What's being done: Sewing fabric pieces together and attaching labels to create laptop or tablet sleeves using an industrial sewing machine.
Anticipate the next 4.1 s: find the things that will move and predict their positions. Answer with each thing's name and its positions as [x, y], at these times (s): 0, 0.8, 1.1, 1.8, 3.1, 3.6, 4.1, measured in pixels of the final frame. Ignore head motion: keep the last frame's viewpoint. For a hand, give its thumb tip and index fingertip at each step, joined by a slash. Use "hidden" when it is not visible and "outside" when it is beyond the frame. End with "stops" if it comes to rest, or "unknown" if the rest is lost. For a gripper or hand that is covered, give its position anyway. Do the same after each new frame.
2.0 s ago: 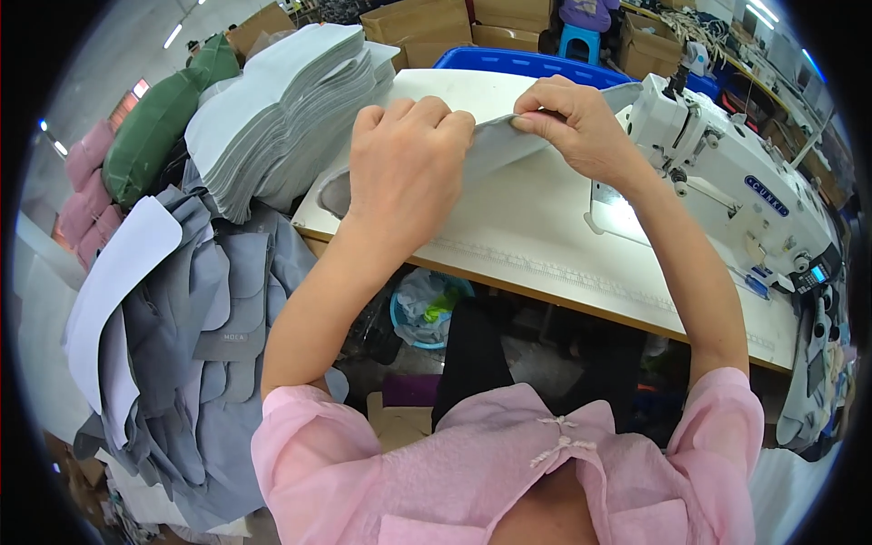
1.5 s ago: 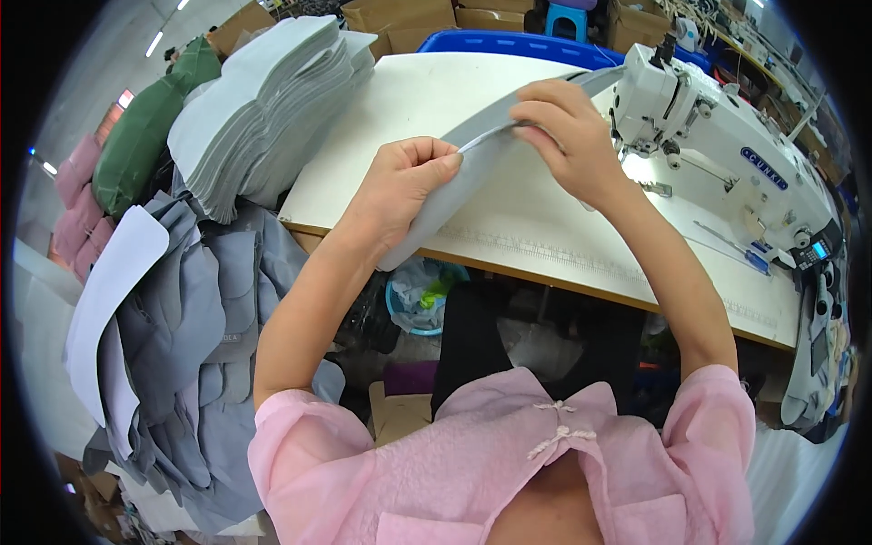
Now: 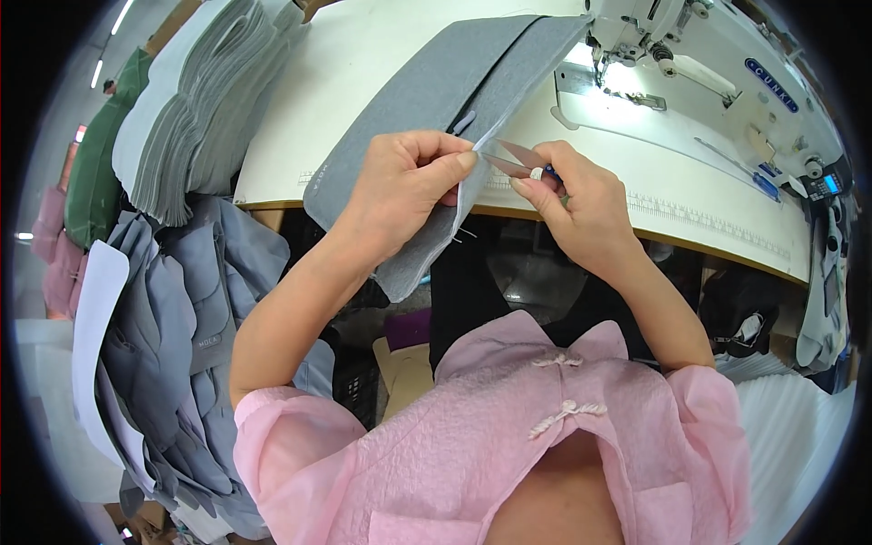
gray fabric laptop sleeve: [425, 120] [427, 122] [427, 122] [431, 125] [435, 125] [434, 126] [441, 133]
blue and green thread snips: [542, 172] [541, 175] [541, 175] [534, 176] [548, 181] [540, 193] [610, 160]
left hand: [473, 155]/[478, 158] [475, 157]/[481, 161] [476, 155]/[482, 159] [487, 164]/[490, 166] [489, 166]/[493, 169] [493, 169]/[496, 173] [504, 185]/[502, 179]
right hand: [520, 182]/[537, 162] [518, 181]/[537, 160] [520, 181]/[539, 161] [509, 192]/[521, 175] [525, 190]/[543, 165] [515, 202]/[517, 200] [598, 170]/[608, 155]

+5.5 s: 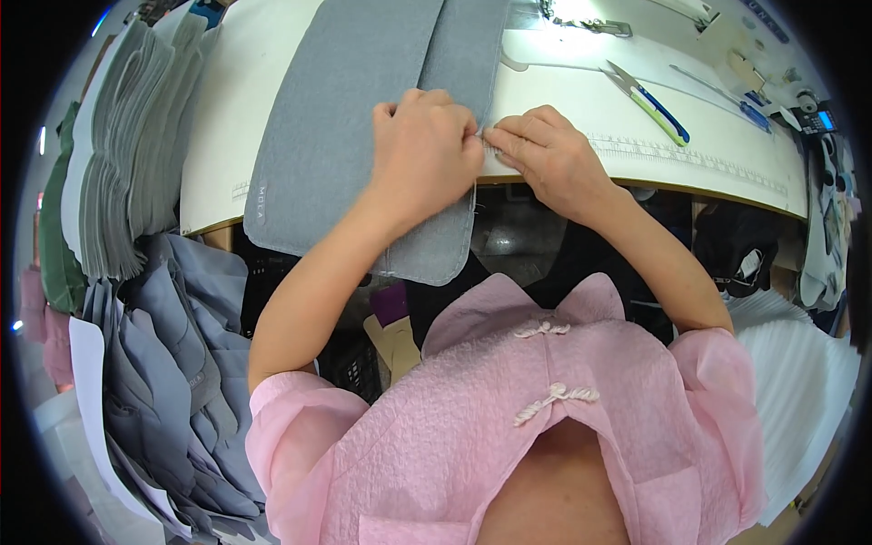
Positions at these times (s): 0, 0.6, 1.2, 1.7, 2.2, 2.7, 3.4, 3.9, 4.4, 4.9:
right hand: [509, 158]/[495, 135] [494, 139]/[487, 126] [490, 137]/[490, 131] [499, 142]/[498, 131] [496, 138]/[490, 129] [494, 142]/[494, 149] [495, 136]/[495, 151] [501, 133]/[503, 148] [491, 127]/[491, 138] [492, 129]/[489, 138]

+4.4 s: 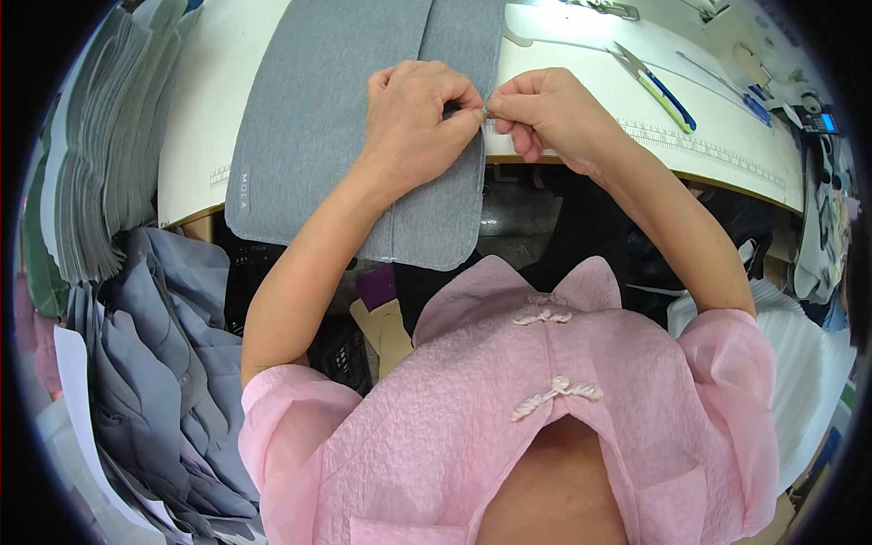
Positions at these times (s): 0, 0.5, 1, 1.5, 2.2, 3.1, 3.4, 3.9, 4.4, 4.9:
gray fabric laptop sleeve: [364, 101] [367, 102] [368, 102] [368, 102] [368, 102] [368, 103] [370, 100] [354, 101] [310, 73] [308, 71]
left hand: [471, 110]/[466, 112] [475, 100]/[462, 98] [472, 100]/[461, 101] [468, 100]/[454, 98] [472, 101]/[462, 98] [476, 105]/[467, 106] [471, 101]/[464, 103] [466, 104]/[435, 90] [343, 88]/[341, 89] [346, 90]/[346, 94]
right hand: [492, 103]/[491, 116] [493, 105]/[490, 115] [496, 107]/[490, 117] [491, 110]/[488, 118] [492, 99]/[492, 111] [514, 87]/[504, 102] [503, 99]/[486, 80] [463, 80]/[462, 72] [421, 40]/[403, 28] [387, 69]/[377, 55]

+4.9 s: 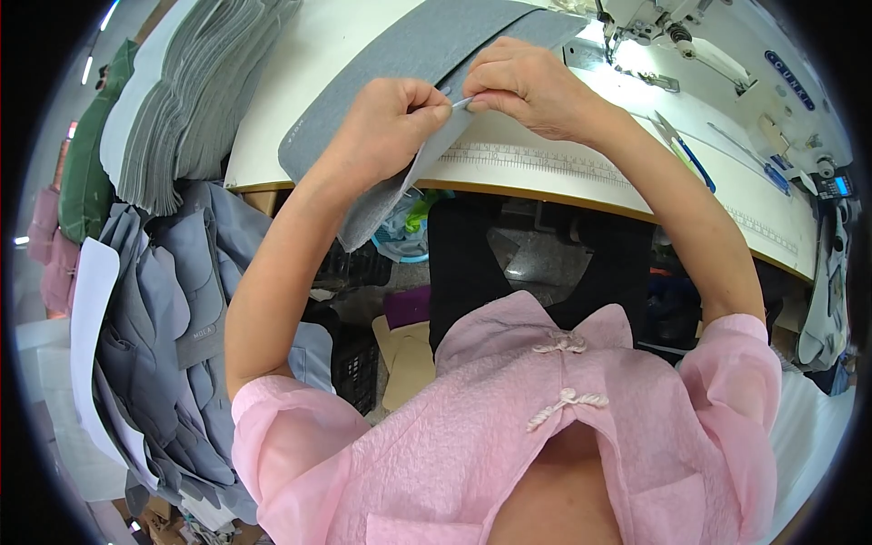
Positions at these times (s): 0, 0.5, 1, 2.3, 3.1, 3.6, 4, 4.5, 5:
gray fabric laptop sleeve: [414, 89] [409, 78] [253, 67] [520, 112] [523, 101] [524, 95] [527, 88] [532, 62] [507, 45]
left hand: [443, 112]/[440, 116] [420, 118]/[412, 114] unknown
right hand: [477, 104]/[470, 91] [465, 96]/[465, 83] [411, 107]/[408, 112] [627, 219]/[585, 222] [618, 228]/[624, 184] [624, 226]/[622, 184] [627, 210]/[622, 179] [624, 168]/[625, 152] [626, 144]/[622, 123]

